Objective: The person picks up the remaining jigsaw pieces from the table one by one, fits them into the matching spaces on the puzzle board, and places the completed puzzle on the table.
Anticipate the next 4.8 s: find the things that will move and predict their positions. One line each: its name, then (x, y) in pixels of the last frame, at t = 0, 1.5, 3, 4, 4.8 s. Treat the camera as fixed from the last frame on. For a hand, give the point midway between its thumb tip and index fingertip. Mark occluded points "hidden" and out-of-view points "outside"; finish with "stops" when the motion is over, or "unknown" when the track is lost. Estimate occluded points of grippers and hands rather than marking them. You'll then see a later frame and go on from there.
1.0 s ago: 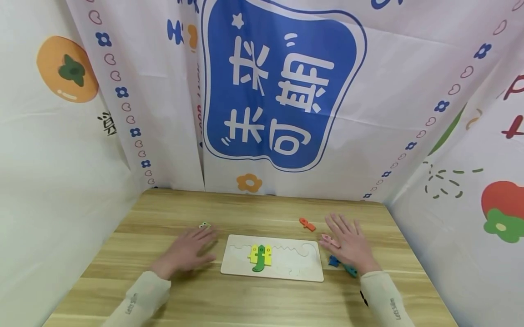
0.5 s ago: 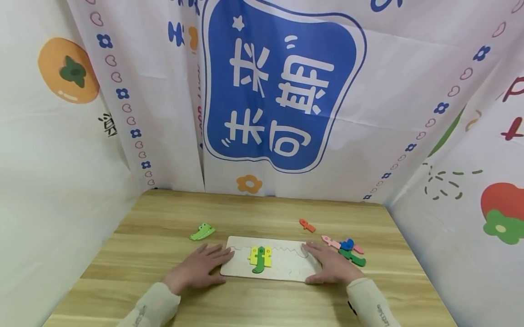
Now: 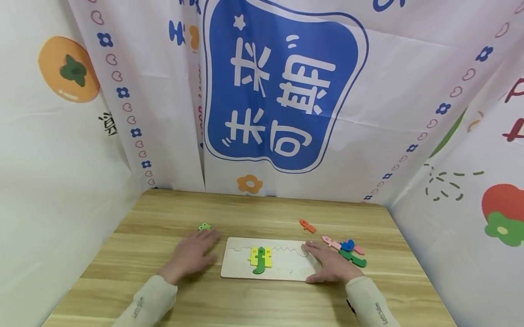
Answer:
light green crocodile head piece: (204, 228) (216, 229) (241, 256) stops
left hand: (213, 242) (215, 226) (240, 255) (241, 256) unknown

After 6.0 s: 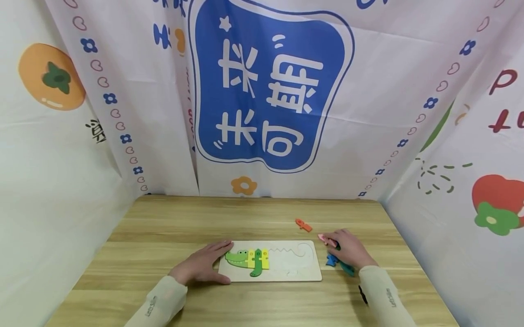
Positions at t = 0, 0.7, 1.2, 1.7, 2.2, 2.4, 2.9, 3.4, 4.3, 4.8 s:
orange puzzle piece: (304, 225) (304, 225) (303, 225) (305, 224) (300, 216) (298, 218) (288, 233) (274, 257) stops
right hand: (319, 241) (313, 236) (295, 228) (295, 224) (291, 214) (291, 216) (279, 233) (264, 258) stops

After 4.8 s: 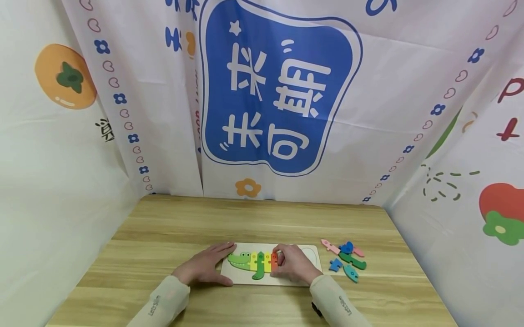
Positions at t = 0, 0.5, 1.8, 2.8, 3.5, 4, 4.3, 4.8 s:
pale pink puzzle piece: (330, 246) (330, 246) (330, 246) (330, 246) (328, 244) (327, 231) stops
right hand: (264, 263) (279, 257) (329, 248) (338, 245) (322, 243) (319, 232) (317, 227) (317, 224)

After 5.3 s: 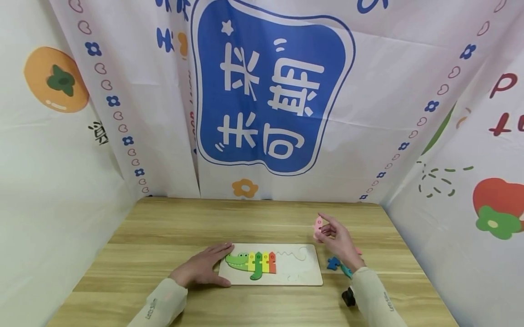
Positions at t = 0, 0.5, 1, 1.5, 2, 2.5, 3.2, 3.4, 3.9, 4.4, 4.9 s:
pale pink puzzle piece: (318, 228) (301, 247) (281, 262) stops
bright pink puzzle piece: (358, 251) (358, 251) (358, 251) (358, 251) (358, 251) (358, 251) (356, 248) (357, 248) (355, 239) (341, 228) (335, 223)
right hand: (310, 224) (291, 242) (271, 256) (269, 258) (269, 259) (279, 253) (343, 244) (343, 246) (348, 240) (334, 225) (328, 221)

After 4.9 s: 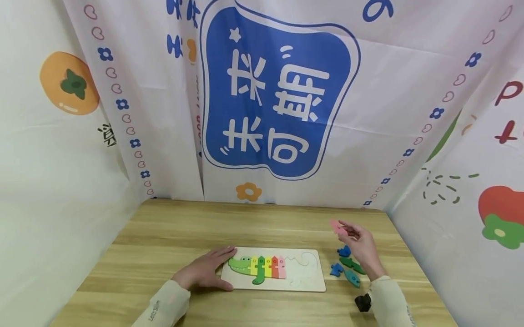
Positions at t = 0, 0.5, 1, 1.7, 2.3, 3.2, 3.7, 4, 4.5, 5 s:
bright pink puzzle piece: (339, 228) (338, 228) (338, 230) (340, 231) (334, 232) (325, 236) (294, 260) (289, 266) stops
right hand: (332, 226) (330, 223) (329, 225) (327, 220) (326, 221) (316, 228) (283, 255) (279, 261) stops

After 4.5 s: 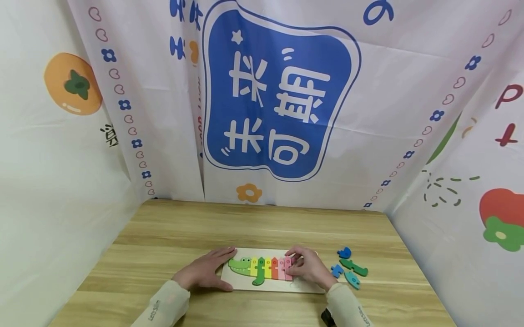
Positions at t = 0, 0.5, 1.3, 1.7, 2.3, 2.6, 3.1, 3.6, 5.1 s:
dark green crocodile leg piece: (354, 267) (354, 267) (354, 267) (354, 267) (351, 264) (350, 263) (351, 265) (352, 251) (335, 247)
right hand: (278, 264) (278, 263) (279, 262) (296, 264) (321, 256) (341, 264) (344, 267) (344, 252) (324, 242)

